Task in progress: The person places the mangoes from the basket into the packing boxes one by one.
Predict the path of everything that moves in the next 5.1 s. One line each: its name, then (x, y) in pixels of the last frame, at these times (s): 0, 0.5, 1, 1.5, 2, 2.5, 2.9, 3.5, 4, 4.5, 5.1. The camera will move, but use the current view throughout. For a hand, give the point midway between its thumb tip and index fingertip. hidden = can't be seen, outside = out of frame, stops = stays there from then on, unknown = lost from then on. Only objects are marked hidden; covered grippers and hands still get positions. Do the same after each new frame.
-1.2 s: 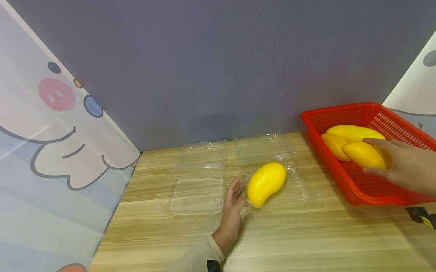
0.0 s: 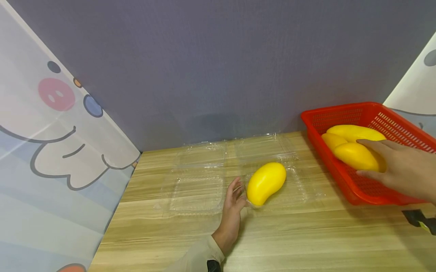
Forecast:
yellow mango: (358, 156) (355, 158) (353, 159) (350, 160) (348, 160) (343, 161) (341, 163) (337, 164) (334, 165) (330, 167) (320, 172)
right hand: (368, 159) (363, 160) (361, 162) (358, 163) (355, 165) (350, 166) (347, 168) (344, 169) (342, 170) (335, 172) (322, 177)

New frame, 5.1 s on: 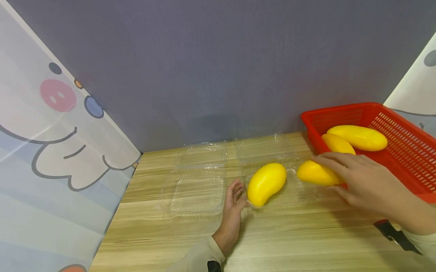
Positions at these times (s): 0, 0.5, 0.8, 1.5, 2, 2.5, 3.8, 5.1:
yellow mango: (320, 173) (314, 179) (311, 184) (308, 192) (304, 191) (301, 192) (295, 192) (287, 195)
right hand: (322, 178) (317, 183) (318, 185) (316, 191) (310, 193) (300, 196) (300, 193) (308, 166)

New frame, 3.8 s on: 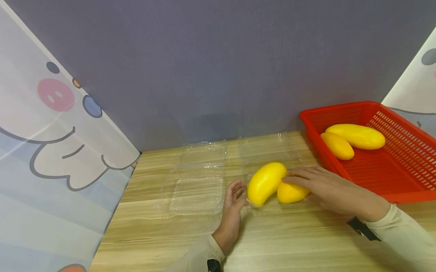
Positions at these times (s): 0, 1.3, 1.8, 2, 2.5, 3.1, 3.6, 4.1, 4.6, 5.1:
yellow mango: (294, 190) (286, 193) (286, 193) (287, 196) (291, 211) (291, 215) stops
large curved yellow mango: (266, 182) (266, 182) (266, 182) (259, 188) (262, 201) stops
clear plastic clamshell box: (276, 178) (276, 178) (271, 180) (270, 181) (274, 192) (273, 194) (274, 193) (274, 191) (275, 193) (281, 200)
left hand: (245, 193) (236, 188) (233, 177) (234, 178) (235, 181) (235, 180) (236, 180) (235, 178) (234, 175) (236, 175)
right hand: (299, 191) (307, 165) (305, 166) (304, 168) (302, 173) (301, 171) (300, 169) (304, 165) (309, 158) (323, 159)

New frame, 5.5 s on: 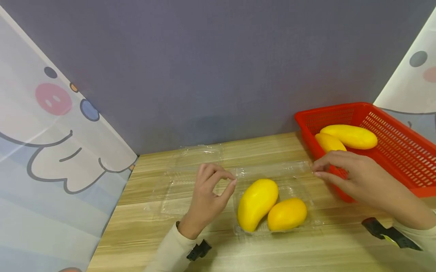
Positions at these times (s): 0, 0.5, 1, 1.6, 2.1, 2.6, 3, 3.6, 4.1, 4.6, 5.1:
yellow mango: (287, 215) (285, 207) (283, 202) (275, 194) (273, 191) stops
large curved yellow mango: (257, 203) (256, 197) (255, 192) (249, 185) stops
clear plastic clamshell box: (272, 200) (271, 193) (269, 189) (263, 184) stops
left hand: (235, 183) (237, 196) (239, 207) (231, 209) (233, 211) (255, 236) (244, 219) (231, 206) stops
right hand: (320, 178) (317, 189) (315, 198) (302, 202) (301, 204) (302, 205) (302, 205) (301, 204) (300, 193) (302, 187) (303, 196)

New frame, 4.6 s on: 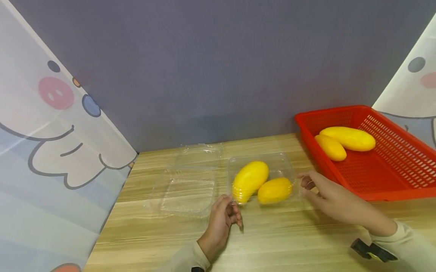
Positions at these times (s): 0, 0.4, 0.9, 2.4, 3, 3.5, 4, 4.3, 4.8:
right hand: (302, 186) (303, 195) unknown

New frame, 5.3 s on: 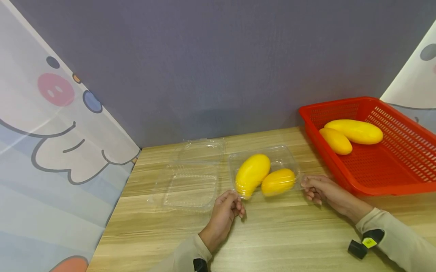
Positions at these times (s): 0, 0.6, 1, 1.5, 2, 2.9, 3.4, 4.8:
large curved yellow mango: (252, 175) (252, 175) (252, 175) (252, 175) (252, 175) (252, 175) (252, 175) (257, 165)
clear plastic clamshell box: (265, 173) (266, 173) (265, 173) (265, 173) (265, 173) (264, 173) (265, 173) (268, 163)
left hand: (239, 202) (239, 201) (239, 201) (238, 202) (238, 202) (238, 201) (242, 211) (254, 178)
right hand: (309, 191) (309, 191) (308, 190) (308, 191) (307, 181) (292, 187) (293, 186) (287, 176)

